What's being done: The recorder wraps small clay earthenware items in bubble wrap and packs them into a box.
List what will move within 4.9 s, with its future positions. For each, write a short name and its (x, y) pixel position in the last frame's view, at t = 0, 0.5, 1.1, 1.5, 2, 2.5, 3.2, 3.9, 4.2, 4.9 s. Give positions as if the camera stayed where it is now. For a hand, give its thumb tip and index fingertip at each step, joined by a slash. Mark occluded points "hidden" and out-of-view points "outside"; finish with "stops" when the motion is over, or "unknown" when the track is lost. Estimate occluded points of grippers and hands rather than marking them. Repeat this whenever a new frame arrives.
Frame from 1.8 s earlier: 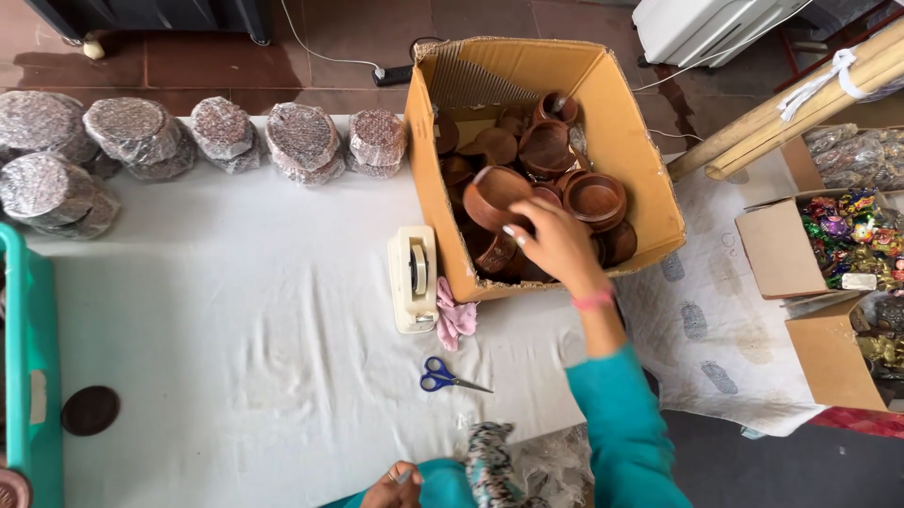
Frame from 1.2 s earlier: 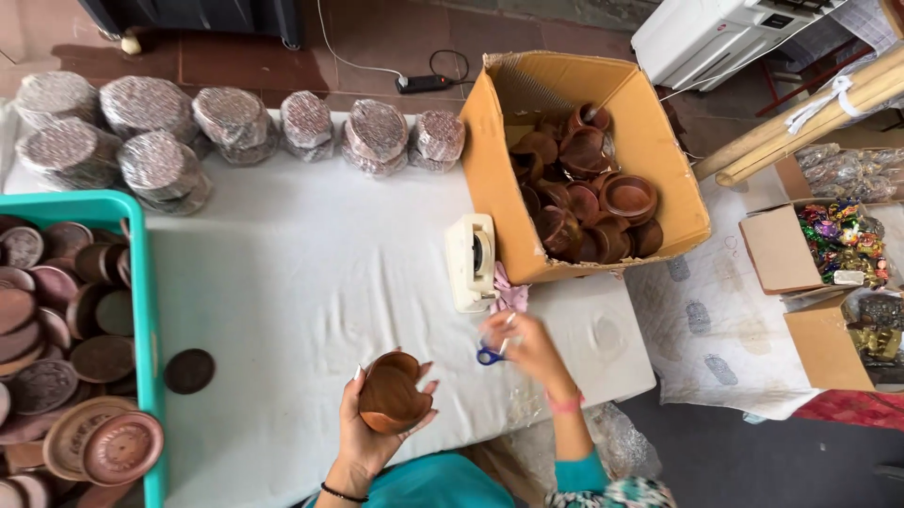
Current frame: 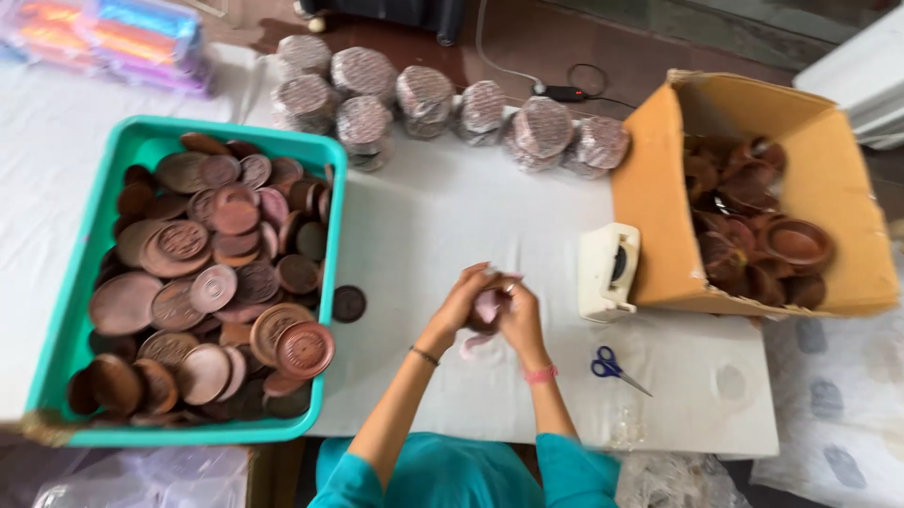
brown clay bowl with notched rim: (484, 308) (491, 299) (482, 307) (485, 321) (504, 299) (489, 289) (479, 306) (488, 301) (487, 297) (475, 297)
pink cloth: (487, 308) (496, 325) (482, 295) (490, 355) (548, 333) (490, 293) (500, 303) (510, 323) (531, 309) (480, 311)
left hand: (487, 274)/(487, 261) (486, 267)/(488, 256) (468, 272)/(490, 273) (472, 278)/(488, 289) (478, 274)/(489, 296) (434, 269)/(473, 285) (442, 264)/(463, 299) (482, 277)/(488, 272) (475, 268)/(490, 263) (460, 266)/(485, 266)
right hand: (493, 305)/(484, 289) (504, 306)/(497, 292) (488, 304)/(475, 297) (494, 311)/(483, 311) (539, 314)/(539, 310) (482, 308)/(482, 282) (506, 273)/(495, 261) (493, 297)/(492, 291) (550, 289)/(538, 287) (459, 335)/(473, 297)

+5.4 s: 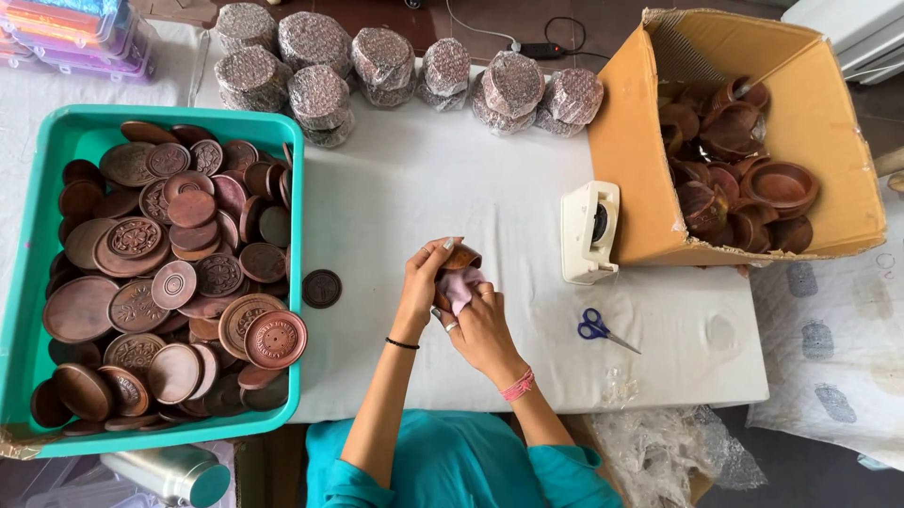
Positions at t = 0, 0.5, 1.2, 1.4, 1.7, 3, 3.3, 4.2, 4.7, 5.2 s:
brown clay bowl with notched rim: (456, 274) (474, 279) (378, 261) (356, 251) (355, 242) (365, 230) (399, 241) (415, 258) (451, 278) (435, 258)
pink cloth: (460, 288) (489, 296) (446, 299) (459, 274) (406, 188) (563, 349) (704, 433) (428, 255) (502, 254) (470, 227)
left hand: (446, 244)/(460, 242) (461, 254)/(477, 245) (357, 239)/(376, 235) (329, 227)/(347, 221) (321, 216)/(349, 213) (330, 206)/(359, 200) (370, 211)/(399, 208) (389, 232)/(418, 236) (421, 236)/(429, 260) (382, 228)/(418, 255)
right hand: (442, 312)/(446, 287) (493, 278)/(488, 265) (452, 338)/(452, 318) (459, 290)/(450, 279) (416, 204)/(407, 196) (566, 371)/(562, 365) (692, 433)/(698, 415) (403, 292)/(419, 280) (494, 242)/(499, 244) (446, 249)/(448, 223)

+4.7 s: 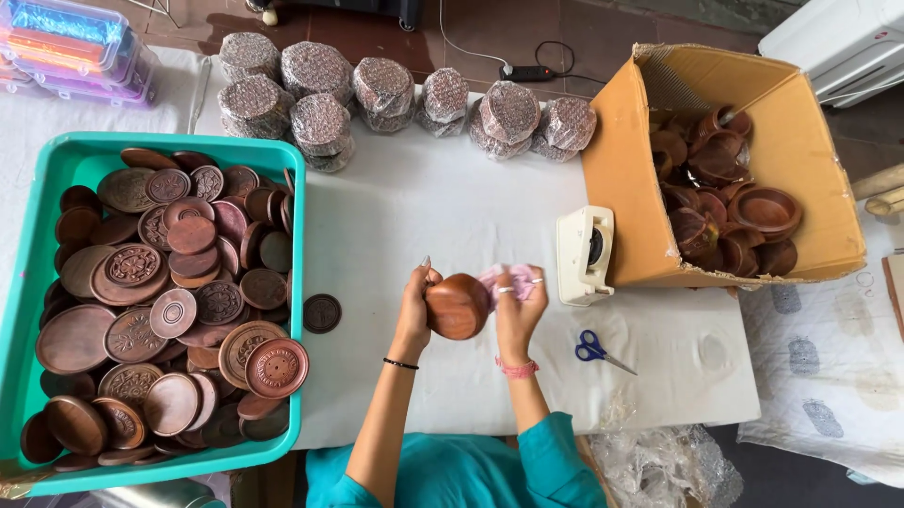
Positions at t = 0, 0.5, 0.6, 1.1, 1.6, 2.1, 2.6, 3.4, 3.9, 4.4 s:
brown clay bowl with notched rim: (456, 306) (441, 286) (435, 285) (445, 311) (440, 292) (463, 290) (455, 285) (458, 287) (464, 302) (458, 275)
pink cloth: (508, 284) (477, 257) (470, 274) (465, 299) (460, 322) (500, 302) (471, 310) (463, 316) (499, 306) (495, 288)
left hand: (426, 264)/(433, 288) (387, 257)/(423, 284) (389, 260)/(426, 282) (381, 263)/(425, 296) (385, 282)/(431, 270) (439, 259)/(476, 257) (446, 264)/(474, 259) (443, 270)/(456, 252) (442, 264)/(456, 279) (434, 263)/(456, 260)
right hand: (500, 272)/(505, 274) (454, 279)/(455, 253) (447, 294)/(446, 264) (470, 266)/(457, 269) (487, 286)/(471, 275) (510, 286)/(516, 277) (431, 328)/(453, 301) (449, 310)/(452, 292) (524, 277)/(509, 287) (471, 280)/(470, 248)

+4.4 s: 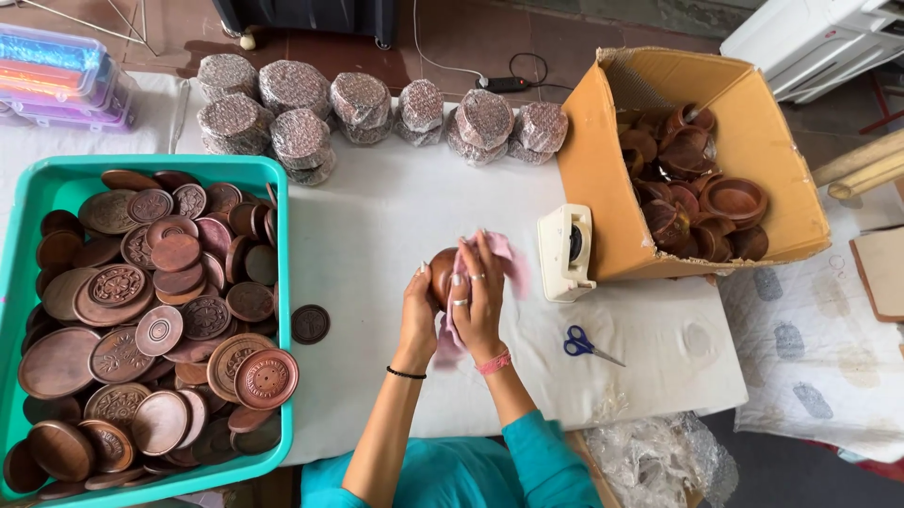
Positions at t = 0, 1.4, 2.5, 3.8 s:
brown clay bowl with notched rim: (446, 278) (467, 297) (443, 276) (430, 279)
pink cloth: (480, 286) (497, 313) (451, 309) (430, 299)
left hand: (421, 267)/(444, 263) (443, 267)/(469, 270) (426, 266)/(440, 246) (340, 325)/(316, 306)
right hand: (457, 279)/(454, 249) (518, 273)/(536, 280) (441, 317)/(437, 294) (440, 313)/(438, 291)

